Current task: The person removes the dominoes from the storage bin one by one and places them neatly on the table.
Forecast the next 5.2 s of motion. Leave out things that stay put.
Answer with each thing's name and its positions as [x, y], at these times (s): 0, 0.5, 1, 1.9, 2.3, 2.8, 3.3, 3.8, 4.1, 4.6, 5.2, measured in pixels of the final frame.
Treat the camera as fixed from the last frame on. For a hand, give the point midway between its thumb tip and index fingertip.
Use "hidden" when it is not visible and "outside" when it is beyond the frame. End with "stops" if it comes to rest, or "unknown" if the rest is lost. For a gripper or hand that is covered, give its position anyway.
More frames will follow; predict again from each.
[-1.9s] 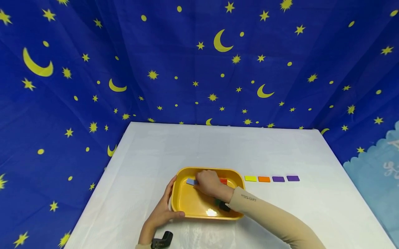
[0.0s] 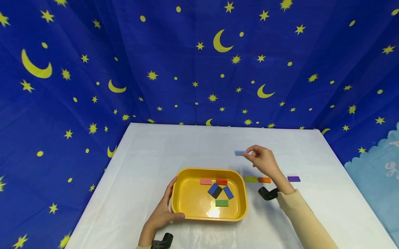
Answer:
light blue domino: [241, 153] [296, 160] [307, 174] stops
right hand: [244, 155] [299, 161] [311, 176] [313, 179] stops

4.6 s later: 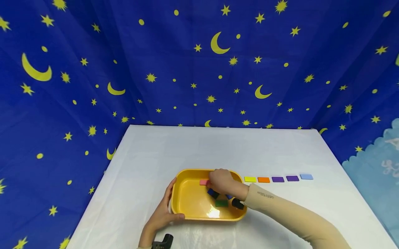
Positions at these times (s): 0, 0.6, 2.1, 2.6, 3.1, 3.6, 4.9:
pink domino: [204, 182] [202, 186] [208, 181] [243, 168] [251, 188] stops
right hand: [209, 185] [206, 186] [212, 182] [247, 173] [258, 190] stops

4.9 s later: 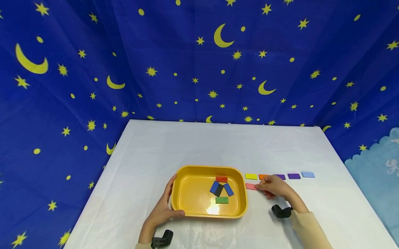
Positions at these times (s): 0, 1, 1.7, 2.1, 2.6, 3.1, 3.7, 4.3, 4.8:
dark blue domino: [214, 187] [214, 187] [209, 191] [207, 192] [205, 192] [205, 192] [205, 187] [221, 177] [254, 176]
right hand: [258, 189] [218, 181] [213, 190] [209, 190] [208, 192] [208, 193] [208, 188] [224, 180] [258, 179]

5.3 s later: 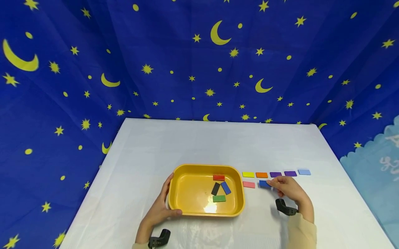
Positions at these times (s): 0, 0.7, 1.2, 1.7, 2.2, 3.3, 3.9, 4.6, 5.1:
black domino: [216, 189] [216, 189] [216, 189] [216, 189] [216, 189] [211, 187] [212, 179] [254, 169] [273, 181]
right hand: [268, 185] [267, 187] [268, 182] [234, 170] [218, 183] [215, 187] [214, 180] [257, 167] [276, 180]

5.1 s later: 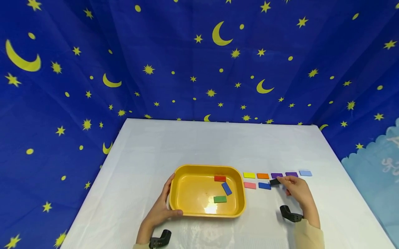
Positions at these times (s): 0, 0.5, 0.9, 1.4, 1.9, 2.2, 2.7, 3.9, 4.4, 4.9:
green domino: [220, 199] [220, 199] [220, 199] [220, 199] [220, 199] [220, 199] [219, 200] [208, 193] stops
right hand: [277, 181] [283, 187] [284, 187] [272, 173] [229, 171] [221, 185] [222, 197] [215, 191] [213, 193] [212, 194]

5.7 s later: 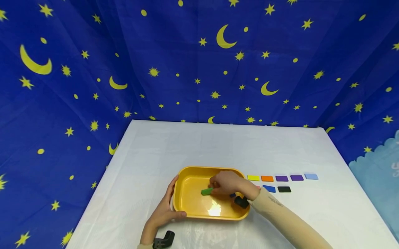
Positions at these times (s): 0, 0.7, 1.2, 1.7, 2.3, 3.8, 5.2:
green domino: [207, 192] [213, 183] [242, 169] [281, 171] [297, 187] stops
right hand: [211, 192] [216, 181] [245, 169] [285, 172] [301, 187] [281, 168] [222, 187]

